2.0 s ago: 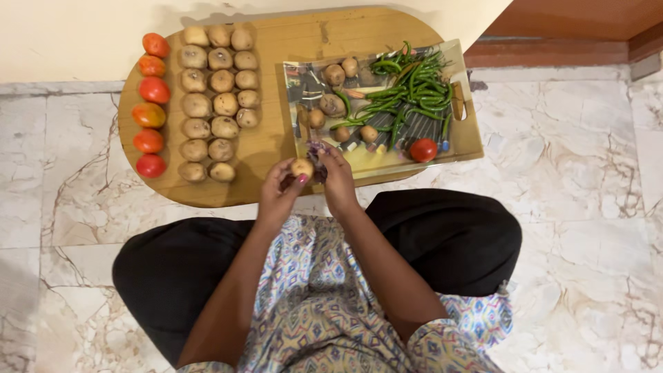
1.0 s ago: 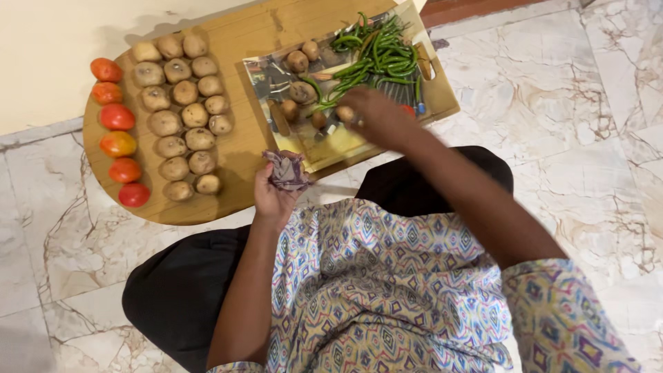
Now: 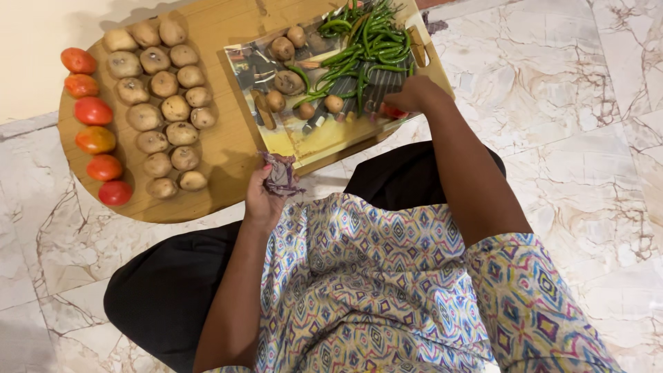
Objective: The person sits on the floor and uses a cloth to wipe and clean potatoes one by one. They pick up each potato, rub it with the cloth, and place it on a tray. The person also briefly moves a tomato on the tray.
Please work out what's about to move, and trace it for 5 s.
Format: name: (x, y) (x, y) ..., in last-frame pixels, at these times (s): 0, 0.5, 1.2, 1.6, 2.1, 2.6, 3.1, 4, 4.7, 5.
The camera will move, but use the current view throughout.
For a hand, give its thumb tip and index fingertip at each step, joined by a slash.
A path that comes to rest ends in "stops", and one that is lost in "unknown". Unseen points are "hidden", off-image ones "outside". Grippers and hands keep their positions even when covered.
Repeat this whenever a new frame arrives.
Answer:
small purple cloth: (280, 174) (279, 175) (281, 175) (280, 176) (281, 173) (273, 168) (267, 170) (258, 185) (275, 147) (282, 144)
red tomato: (393, 108) (404, 99) (396, 101) (404, 100) stops
left hand: (266, 167)/(281, 161) (266, 168)/(281, 162) (268, 169)/(280, 161) (267, 168)/(278, 161) (267, 166)/(279, 159) (258, 160)/(270, 154) (252, 162)/(266, 156) (256, 159)/(271, 152) (265, 163)/(270, 152) (265, 163)/(272, 152)
right hand: (384, 101)/(406, 105) (402, 86)/(412, 80) (396, 102)/(408, 88) (416, 104)/(416, 88) (432, 92)/(437, 68) (294, 315)/(247, 309) outside (240, 206)/(223, 167) (278, 153)/(264, 140) (284, 148)/(270, 139)

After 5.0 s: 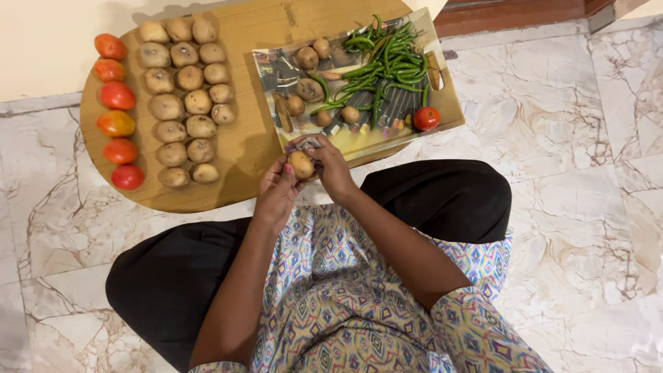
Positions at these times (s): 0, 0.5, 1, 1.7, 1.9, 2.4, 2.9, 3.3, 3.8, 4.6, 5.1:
small purple cloth: (308, 147) (288, 161) (297, 149) (301, 151) (303, 152) (302, 148) (302, 145) (303, 138) (305, 144) (311, 144) (311, 143)
left hand: (288, 164)/(295, 155) (285, 164)/(285, 153) (294, 169)/(296, 157) (291, 168)/(296, 155) (295, 169)/(302, 157) (295, 165)/(296, 155) (294, 168)/(297, 155) (306, 173)/(299, 153) (306, 173)/(305, 153) (298, 174)/(293, 145) (304, 174)/(291, 148)
right hand: (310, 151)/(297, 141) (287, 169)/(283, 150) (309, 141)/(297, 143) (302, 152)/(291, 151) (313, 144)/(299, 145) (298, 157)/(289, 148) (320, 135)/(301, 144) (319, 136)/(305, 133) (322, 135)/(304, 141) (304, 148)/(305, 138) (312, 144)/(304, 138)

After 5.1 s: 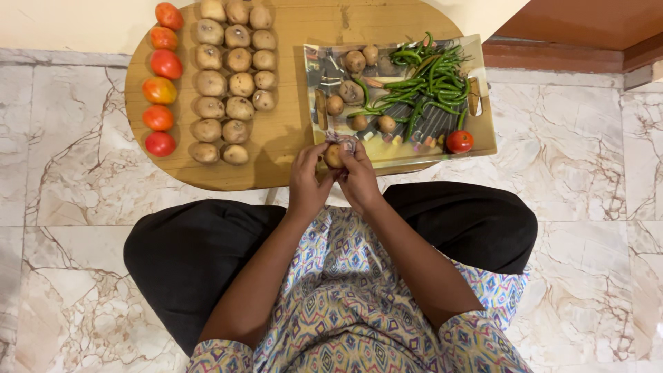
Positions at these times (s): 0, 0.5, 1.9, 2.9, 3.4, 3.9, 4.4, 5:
small purple cloth: (344, 143) (337, 139) (339, 143) (324, 142) (327, 152) (337, 144) (325, 151) (332, 139)
left hand: (332, 172)/(326, 144) (334, 168)/(323, 142) (333, 168)/(325, 139) (323, 159)/(323, 145) (332, 168)/(331, 152) (330, 164)/(324, 143) (329, 166)/(321, 149) (322, 162)/(322, 144)
right hand: (345, 145)/(338, 137) (349, 142)/(335, 137) (351, 142)/(330, 140) (328, 169)/(321, 141) (328, 170)/(325, 146) (320, 170)/(329, 137) (322, 172)/(319, 141) (328, 162)/(325, 129)

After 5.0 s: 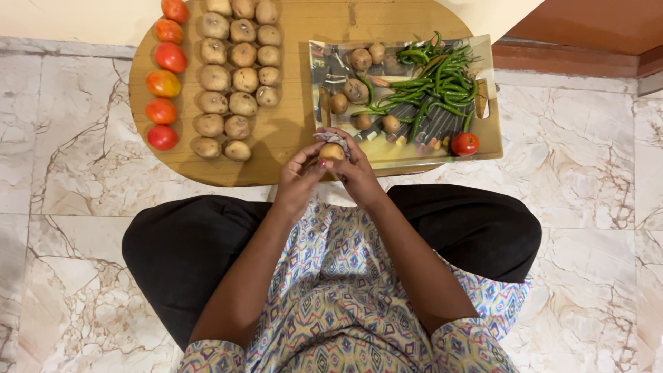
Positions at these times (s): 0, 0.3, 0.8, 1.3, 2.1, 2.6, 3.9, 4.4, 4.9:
small purple cloth: (334, 140) (335, 138) (334, 141) (336, 143) (336, 141) (335, 143) (335, 144) (331, 139) (335, 168)
left hand: (323, 163)/(324, 144) (327, 161)/(315, 137) (337, 165)/(322, 141) (325, 168)/(322, 139) (335, 167)/(323, 141) (326, 166)/(321, 142) stops
right hand: (329, 163)/(326, 130) (339, 144)/(332, 131) (348, 139)/(330, 137) (319, 157)/(329, 135) (347, 142)/(328, 142) (323, 155)/(328, 136) (336, 142)/(326, 138) (344, 140)/(328, 136) (338, 142)/(323, 138)

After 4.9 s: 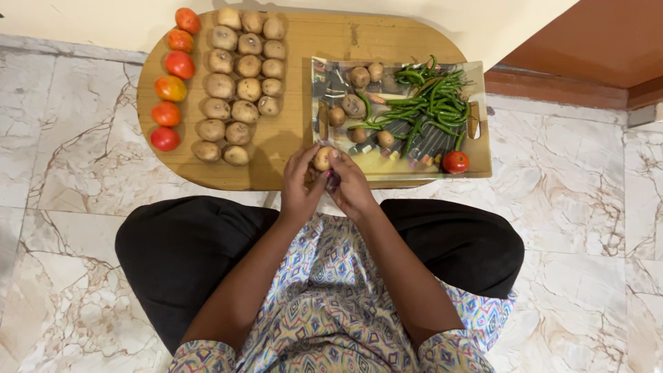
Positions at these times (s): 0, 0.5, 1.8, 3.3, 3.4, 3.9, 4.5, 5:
small purple cloth: (331, 177) (335, 174) (333, 144) (333, 145) (333, 145) (342, 148) (338, 145) (331, 144)
right hand: (335, 152)/(321, 148) (342, 151)/(328, 146) (338, 151)/(330, 139) (336, 153)/(333, 139) (337, 153)/(333, 138) (348, 149)/(338, 142) (325, 157)/(335, 137) (339, 151)/(329, 139)

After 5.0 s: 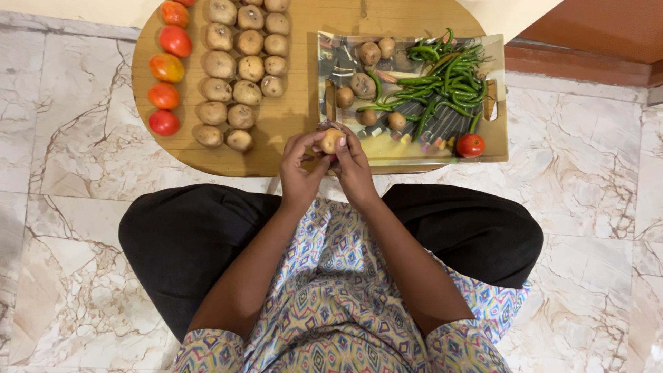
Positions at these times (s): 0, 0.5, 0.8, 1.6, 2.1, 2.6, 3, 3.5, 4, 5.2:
small light-brown potato: (330, 141) (332, 147) (329, 147) (325, 148) (273, 116) (269, 109) (271, 107) (271, 108) stops
small purple cloth: (335, 130) (338, 133) (337, 133) (335, 136) (334, 137) (331, 140) (332, 143) (354, 140) (401, 135) (315, 153)
small brown potato: (345, 97) (345, 97) (345, 97) (345, 97) (345, 97) (345, 97) (345, 97) (345, 97) (345, 97) (304, 160)
left hand: (329, 157)/(322, 132) (339, 162)/(321, 133) (334, 160)/(323, 131) (332, 158)/(322, 133) (284, 127)/(270, 106) (274, 119)/(267, 96) (279, 116)/(270, 94) (283, 118)/(263, 92) (312, 116)/(296, 94) (313, 173)/(302, 143)
right hand: (344, 138)/(332, 124) (352, 134)/(334, 127) (347, 135)/(333, 129) (343, 137)/(331, 129) (340, 136)/(334, 130) (337, 137)/(329, 133) (337, 138)/(328, 136) (369, 128)/(358, 124) (426, 122)/(408, 113) (308, 154)/(303, 145)

